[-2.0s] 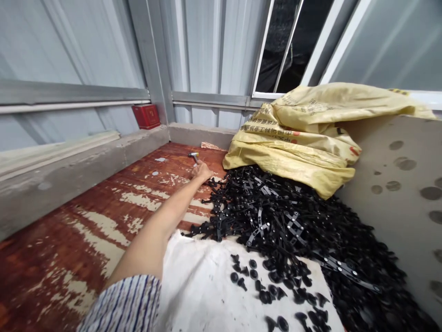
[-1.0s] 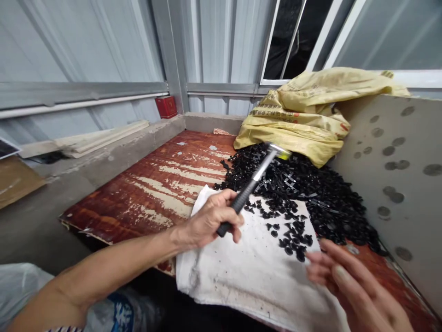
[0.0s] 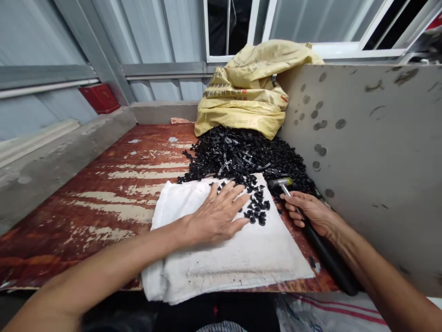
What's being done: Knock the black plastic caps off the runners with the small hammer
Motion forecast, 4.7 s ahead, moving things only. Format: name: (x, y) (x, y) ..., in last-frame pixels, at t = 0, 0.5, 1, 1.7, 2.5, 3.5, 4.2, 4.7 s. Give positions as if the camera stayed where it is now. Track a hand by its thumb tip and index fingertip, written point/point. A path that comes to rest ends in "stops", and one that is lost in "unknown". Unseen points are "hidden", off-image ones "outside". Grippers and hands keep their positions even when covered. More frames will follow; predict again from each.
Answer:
small hammer with black handle and yellow tip: (304, 219) (303, 216) (307, 214) (305, 218) (298, 214) (296, 212) (297, 210) (294, 209)
left hand: (243, 219)/(244, 198) (216, 237)/(225, 218) (266, 221)/(272, 202) (210, 256)/(220, 223) (216, 232)/(220, 205) (204, 201)/(210, 193) (205, 192)/(211, 190) (198, 172)/(194, 166)
right hand: (278, 197)/(290, 202) (283, 197)/(290, 200) (290, 193)/(297, 196) (284, 196)/(284, 198) (282, 196)/(281, 197) (281, 200)/(279, 197) stops

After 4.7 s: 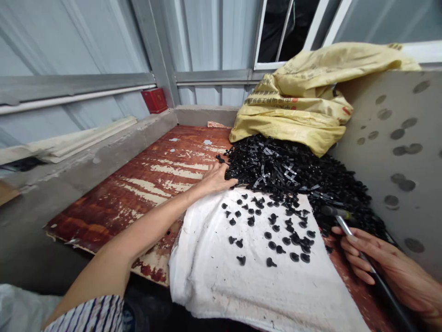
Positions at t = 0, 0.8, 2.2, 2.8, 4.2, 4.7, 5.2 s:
small hammer with black handle and yellow tip: (362, 255) (377, 256) (426, 282) (436, 300) (386, 283) (385, 281) (383, 280)
branched black plastic runner: hidden hidden (433, 246) (385, 232) (217, 251) (221, 255) (218, 259)
left hand: (235, 178)/(231, 171) (226, 156)/(224, 153) outside/(415, 238) (426, 228)/(385, 235) (227, 243)/(221, 249) (230, 243)/(224, 253) (230, 247)/(221, 254)
right hand: (341, 238)/(336, 233) (358, 236)/(351, 234) (413, 225)/(380, 210) (404, 242)/(383, 236) (357, 242)/(343, 238) unknown

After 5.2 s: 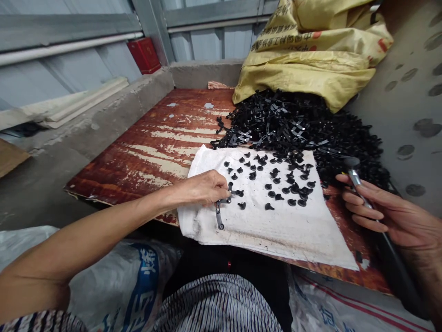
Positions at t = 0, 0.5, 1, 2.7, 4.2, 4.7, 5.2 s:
small hammer with black handle and yellow tip: (371, 213) (370, 212) (368, 211) hidden (261, 209) (282, 217) (281, 216)
branched black plastic runner: (219, 204) (200, 207) (211, 200) (207, 204) (205, 199) (213, 203) (216, 199)
left hand: (229, 194)/(221, 199) (212, 198)/(205, 205) (221, 191)/(215, 198) (219, 196)/(212, 201) (215, 191)/(208, 197) (223, 192)/(217, 198) (227, 186)/(221, 195)

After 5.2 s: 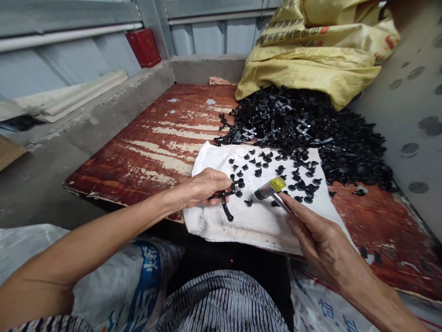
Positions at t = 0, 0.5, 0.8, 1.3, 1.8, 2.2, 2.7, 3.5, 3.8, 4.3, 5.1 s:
small hammer with black handle and yellow tip: (290, 213) (289, 212) (289, 211) (288, 211) (288, 210) (288, 211) (294, 196) (324, 210) (295, 217) (267, 188) (309, 230)
branched black plastic runner: (223, 196) (215, 203) (217, 200) (218, 199) (218, 199) (219, 201) (220, 201) (222, 192) (224, 192) (214, 185) (234, 183)
left hand: (234, 183)/(228, 192) (236, 200)/(219, 202) (238, 198)/(221, 200) (240, 198)/(222, 199) (239, 196)/(222, 199) (242, 199)/(224, 200) (239, 198)/(223, 200) (238, 186)/(228, 188) (236, 186)/(227, 184) (221, 181)/(218, 177) (240, 180)/(233, 174)
right hand: (290, 217)/(276, 195) (292, 219)/(278, 195) (292, 219)/(277, 194) (293, 218)/(278, 194) (292, 219)/(278, 194) (292, 220)/(277, 193) (293, 208)/(282, 166) (310, 213)/(298, 196) (288, 215)/(293, 226) (255, 189)/(260, 197) (287, 206)/(285, 218)

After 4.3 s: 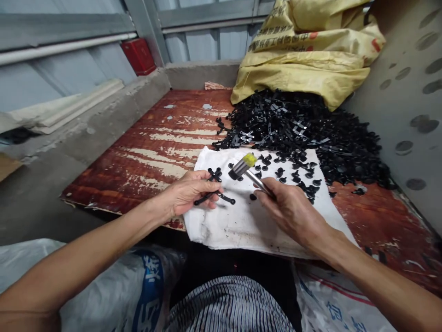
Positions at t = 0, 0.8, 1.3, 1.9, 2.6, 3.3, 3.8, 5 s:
small hammer with black handle and yellow tip: (267, 192) (312, 234) (313, 232) (304, 210) (298, 207) (276, 207) (271, 197) (280, 198)
branched black plastic runner: (214, 192) (234, 189) (235, 188) (235, 190) (234, 189) (235, 201) (229, 193) (220, 175)
left hand: (221, 187)/(218, 183) (240, 185)/(233, 180) (241, 185)/(232, 180) (241, 186)/(234, 178) (243, 185)/(233, 178) (235, 191)/(231, 187) (236, 191)/(226, 198) (228, 170)/(226, 169)
right hand: (255, 193)/(261, 202) (288, 210)/(287, 222) (291, 212)/(288, 220) (304, 213)/(290, 189) (287, 207)/(275, 186) (255, 193)/(263, 204) (253, 186)/(255, 195) (264, 178)/(258, 182)

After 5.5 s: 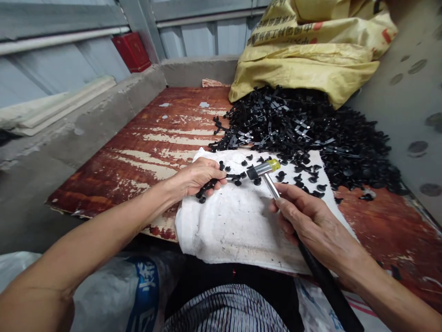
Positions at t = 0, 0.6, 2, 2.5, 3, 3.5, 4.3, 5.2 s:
small hammer with black handle and yellow tip: (291, 222) (291, 224) (293, 228) (292, 228) (281, 188) (268, 188) (266, 192) (277, 189)
right hand: (270, 197)/(265, 195) (274, 201)/(269, 194) (273, 200)/(272, 196) (273, 201)/(271, 198) (279, 195)/(263, 165) (275, 196)/(256, 169) (275, 199)/(254, 172) (279, 198)/(258, 172)

